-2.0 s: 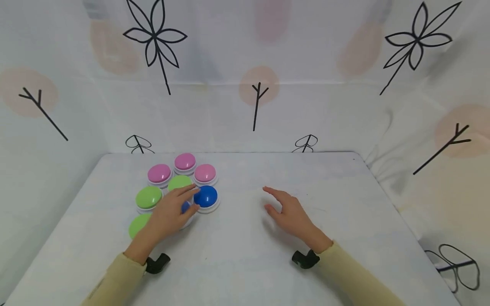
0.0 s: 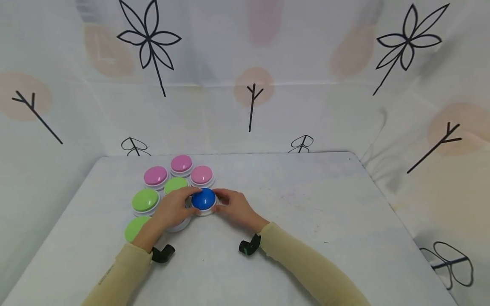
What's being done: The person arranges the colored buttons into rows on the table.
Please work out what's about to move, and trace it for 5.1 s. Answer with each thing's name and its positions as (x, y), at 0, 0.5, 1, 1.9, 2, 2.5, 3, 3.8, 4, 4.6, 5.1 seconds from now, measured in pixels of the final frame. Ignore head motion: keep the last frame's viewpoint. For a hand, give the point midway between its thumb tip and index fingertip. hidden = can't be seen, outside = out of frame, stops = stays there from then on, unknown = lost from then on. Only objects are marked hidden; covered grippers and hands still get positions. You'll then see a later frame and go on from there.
dark blue button: (204, 201) (206, 198) (212, 194) (242, 190) (244, 189) (247, 183) stops
left hand: (208, 202) (211, 198) (216, 194) (245, 189) (248, 187) (251, 182) unknown
right hand: (218, 200) (219, 196) (225, 193) (254, 189) (256, 187) (259, 182) (258, 181) (260, 180) (260, 182) (252, 188) (237, 193)

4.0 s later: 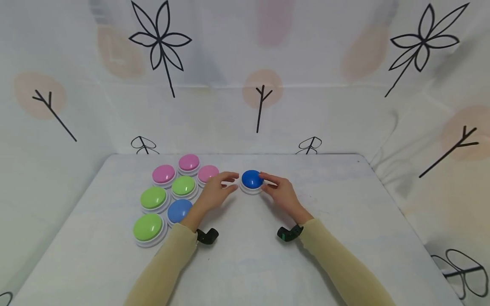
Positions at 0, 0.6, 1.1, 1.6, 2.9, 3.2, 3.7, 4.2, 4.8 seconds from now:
light blue button: (181, 212) (181, 212) (181, 212) (181, 212) (185, 213) (191, 211) (207, 208) (232, 206) (257, 204)
left hand: (245, 181) (221, 191) (190, 199) (179, 207) (188, 214) (194, 212) (213, 209) (238, 208) (264, 203)
right hand: (267, 182) (258, 188) (244, 193) (219, 203) (198, 211) (203, 209) (220, 206) (245, 205) (272, 202)

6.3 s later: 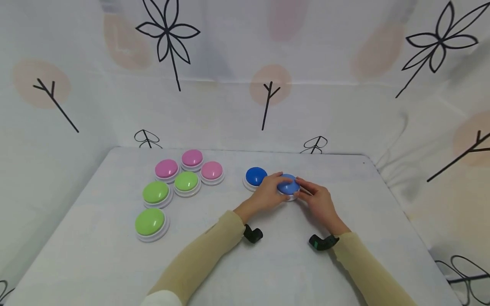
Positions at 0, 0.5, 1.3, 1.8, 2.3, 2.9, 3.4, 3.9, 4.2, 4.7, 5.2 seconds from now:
light blue button: (288, 187) (283, 182) (281, 177) stops
left hand: (299, 189) (293, 184) (288, 177) (286, 175) (278, 172) (252, 172) (215, 180) (184, 200) (169, 210) (160, 223) (159, 226)
right hand: (302, 186) (297, 182) (294, 177) (296, 175) (298, 172) (277, 176) (244, 188) (215, 198) (200, 205) (172, 218) (168, 223)

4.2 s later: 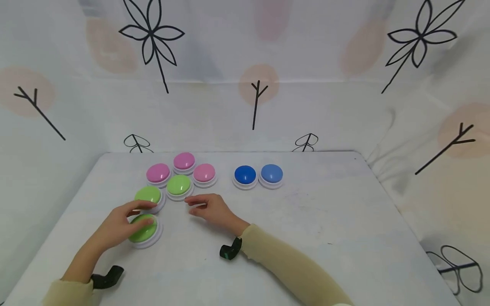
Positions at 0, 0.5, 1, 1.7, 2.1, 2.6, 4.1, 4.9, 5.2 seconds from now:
green button: (144, 229) (144, 229) (143, 230) (147, 228) (157, 225) (175, 215) (243, 209) (274, 206) (284, 207)
left hand: (161, 214) (152, 228) (151, 230) (154, 230) (165, 225) (184, 213) (246, 209) (279, 205) (288, 205)
right hand: (193, 207) (164, 222) (160, 227) (162, 226) (170, 223) (186, 213) (255, 209) (287, 207) (296, 207)

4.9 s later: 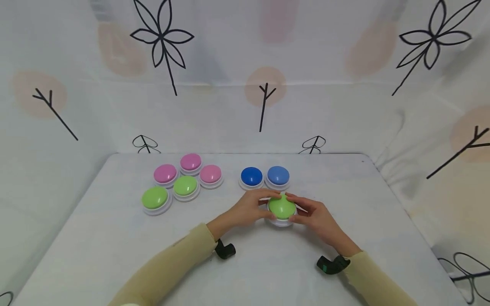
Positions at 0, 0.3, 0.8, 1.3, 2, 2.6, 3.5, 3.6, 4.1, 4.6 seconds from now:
green button: (282, 209) (292, 210) (301, 207) (303, 201) (310, 187) (309, 183) (308, 180) stops
left hand: (286, 208) (296, 208) (304, 206) (306, 199) (316, 185) (316, 179) (315, 176) (316, 176) (313, 175) (304, 171)
right hand: (295, 210) (304, 210) (312, 206) (315, 200) (323, 188) (322, 181) (322, 179) stops

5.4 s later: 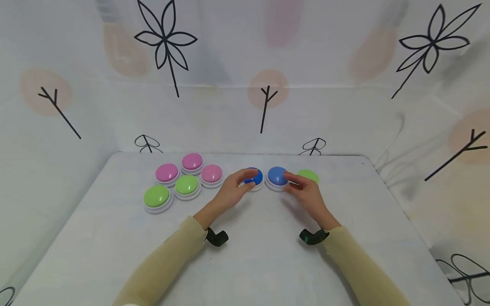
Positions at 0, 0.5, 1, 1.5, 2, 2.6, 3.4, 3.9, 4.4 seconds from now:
green button: (187, 187) (187, 187) (187, 187) (187, 187) (189, 189) (190, 192) (202, 194) (218, 198) (237, 196)
left hand: (263, 178) (234, 179) (199, 181) (193, 185) (194, 187) (196, 190) (208, 192) (223, 196) (241, 196)
right hand: (290, 182) (259, 183) (235, 189) (213, 194) (209, 194) (208, 196) (215, 195) (231, 199) (251, 197)

